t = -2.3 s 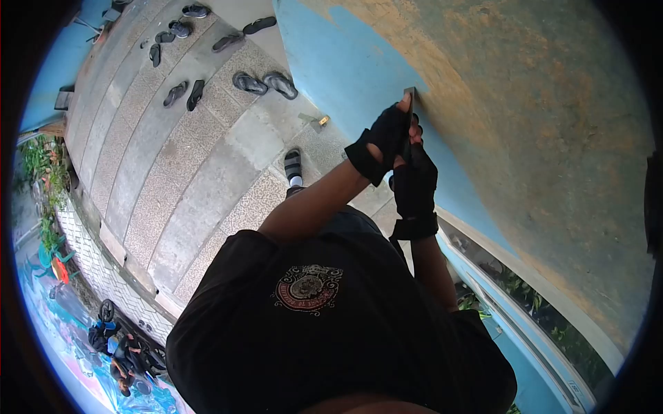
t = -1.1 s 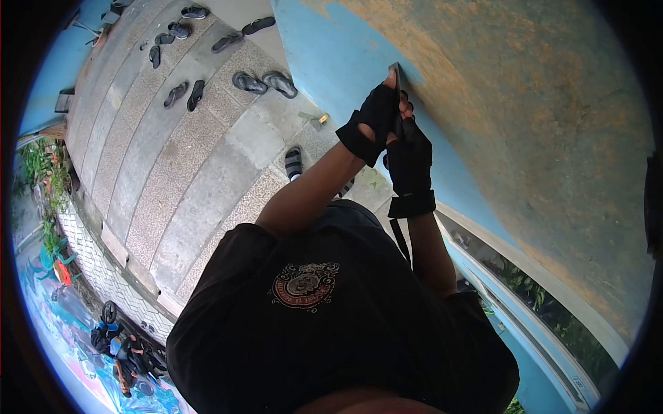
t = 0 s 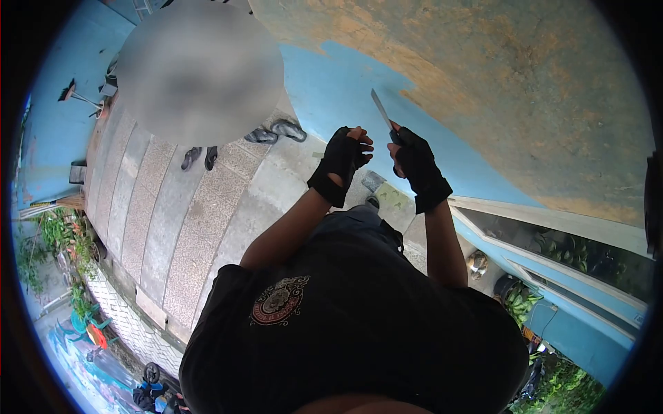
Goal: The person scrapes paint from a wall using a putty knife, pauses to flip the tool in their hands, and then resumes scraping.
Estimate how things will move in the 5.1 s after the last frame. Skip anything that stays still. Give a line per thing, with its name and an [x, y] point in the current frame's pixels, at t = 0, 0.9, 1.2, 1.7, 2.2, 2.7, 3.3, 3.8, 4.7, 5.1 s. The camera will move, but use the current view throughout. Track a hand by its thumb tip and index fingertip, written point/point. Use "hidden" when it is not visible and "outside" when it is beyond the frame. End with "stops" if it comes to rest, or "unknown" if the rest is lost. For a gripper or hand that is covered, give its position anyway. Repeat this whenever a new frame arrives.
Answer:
metal putty knife with dark handle: [388, 122] [433, 117] [434, 120] [429, 119] [422, 114] [424, 117] [430, 115] [425, 111] [422, 119] [425, 123]
left hand: [357, 128]/[362, 133] [415, 92]/[433, 113] [415, 94]/[433, 116] [414, 95]/[431, 118] [405, 90]/[423, 111] [408, 88]/[426, 110] [414, 93]/[432, 114] [406, 87]/[426, 107] [408, 95]/[423, 115] [410, 100]/[424, 119]
right hand: [390, 150]/[388, 128] [431, 151]/[430, 148] [430, 153]/[429, 149] [428, 151]/[426, 141] [423, 146]/[423, 131] [426, 146]/[425, 131] [433, 146]/[432, 136] [429, 145]/[428, 137] [425, 145]/[423, 134] [424, 149]/[425, 135]

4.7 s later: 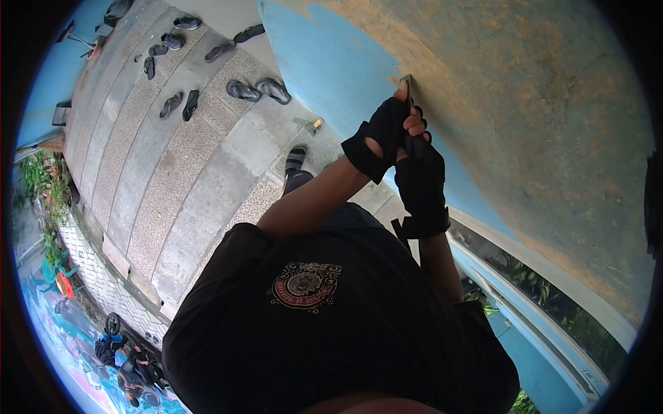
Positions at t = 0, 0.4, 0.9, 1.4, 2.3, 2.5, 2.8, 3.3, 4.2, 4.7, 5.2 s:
metal putty knife with dark handle: [408, 116] [410, 120] [403, 114] [405, 116] [407, 119] [400, 106] [396, 100] [398, 94] [380, 98] [369, 108] [321, 143]
left hand: [399, 83]/[411, 111] [400, 89]/[411, 116] [389, 82]/[403, 106] [394, 82]/[408, 108] [392, 86]/[407, 110] [384, 79]/[399, 103] [379, 69]/[394, 96] [379, 65]/[398, 87] [357, 122]/[363, 120] [316, 132]/[326, 129] [242, 167]/[256, 160]
right hand: [403, 147]/[405, 133] [401, 150]/[407, 134] [395, 150]/[399, 139] [397, 150]/[403, 134] [398, 153]/[404, 137] [395, 149]/[400, 134] [392, 138]/[397, 121] [398, 137]/[400, 129] [382, 117]/[385, 92] [369, 132]/[374, 107] [321, 160]/[322, 150]

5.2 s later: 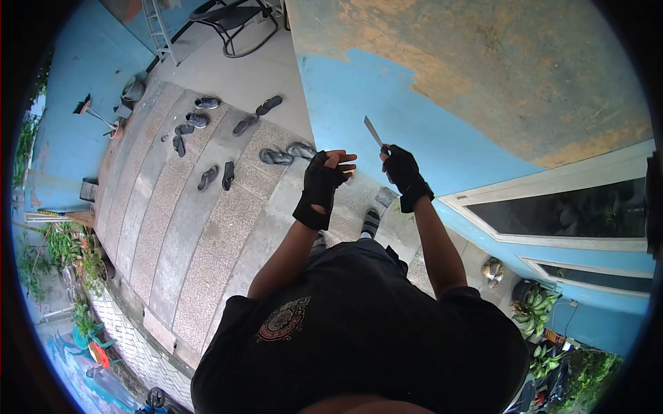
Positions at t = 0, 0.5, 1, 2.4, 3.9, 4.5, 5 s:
metal putty knife with dark handle: [379, 143] [379, 198] [413, 228] [415, 158] [427, 104] stops
left hand: [335, 153]/[342, 152] [357, 196]/[347, 201] [395, 231]/[389, 230] [415, 156]/[418, 152] [414, 86]/[426, 101] stops
right hand: [383, 154]/[380, 150] [378, 213]/[379, 202] [413, 251]/[417, 231] [415, 192]/[410, 184] [428, 125]/[427, 118] [426, 127]/[424, 118] [428, 120]/[426, 113]

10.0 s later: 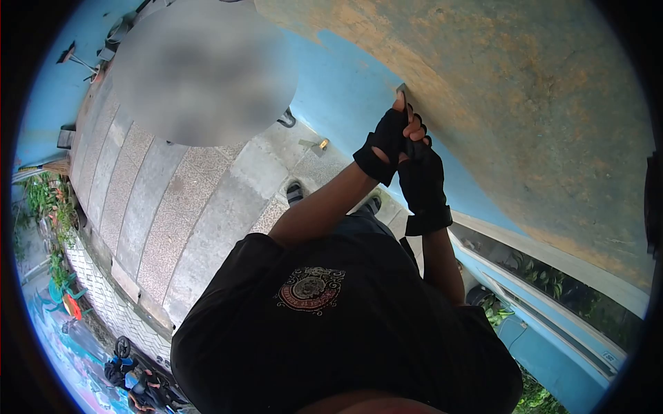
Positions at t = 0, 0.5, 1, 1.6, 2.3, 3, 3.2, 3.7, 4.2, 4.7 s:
metal putty knife with dark handle: [406, 121] [397, 113] [396, 111] [402, 114] [399, 113] [389, 118] [424, 143] [389, 136] [359, 151] [374, 233]
left hand: [394, 91]/[406, 116] [380, 88]/[396, 110] [382, 85]/[398, 107] [386, 85]/[401, 109] [381, 87]/[396, 109] [374, 92]/[390, 114] [395, 124]/[407, 142] [315, 128]/[319, 132] [319, 155]/[322, 159] [366, 240]/[371, 234]
right hand: [400, 152]/[405, 137] [395, 151]/[400, 136] [394, 142]/[399, 129] [400, 146]/[403, 130] [396, 147]/[400, 138] [385, 149]/[390, 146] [425, 168]/[421, 151] [391, 158]/[389, 145] [355, 170]/[356, 158] [368, 254]/[375, 234]

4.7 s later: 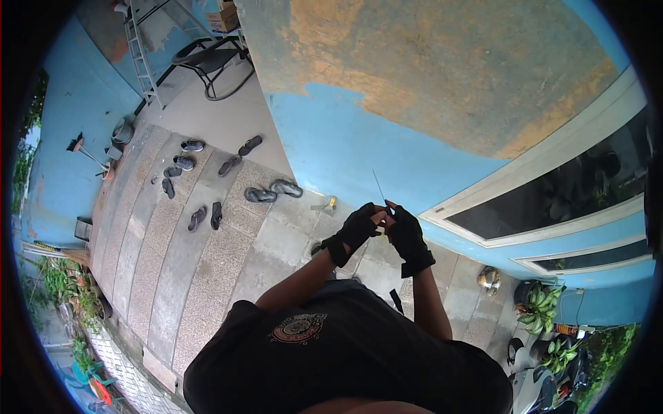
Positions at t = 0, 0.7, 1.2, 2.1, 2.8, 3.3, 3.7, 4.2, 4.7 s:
metal putty knife with dark handle: [384, 200] [397, 235] [319, 192] [376, 140] [384, 126] [378, 124] stops
left hand: [382, 212]/[385, 211] [380, 238]/[373, 240] [295, 206]/[283, 204] [353, 154]/[342, 156] [373, 116]/[390, 123] [361, 113]/[377, 123] stops
right hand: [386, 217]/[386, 203] [389, 257]/[396, 236] [311, 215]/[321, 196] [374, 161]/[377, 143] [387, 145]/[382, 137] [385, 144]/[383, 143] [382, 140]/[380, 139] [381, 143]/[377, 137] [385, 144]/[381, 141]

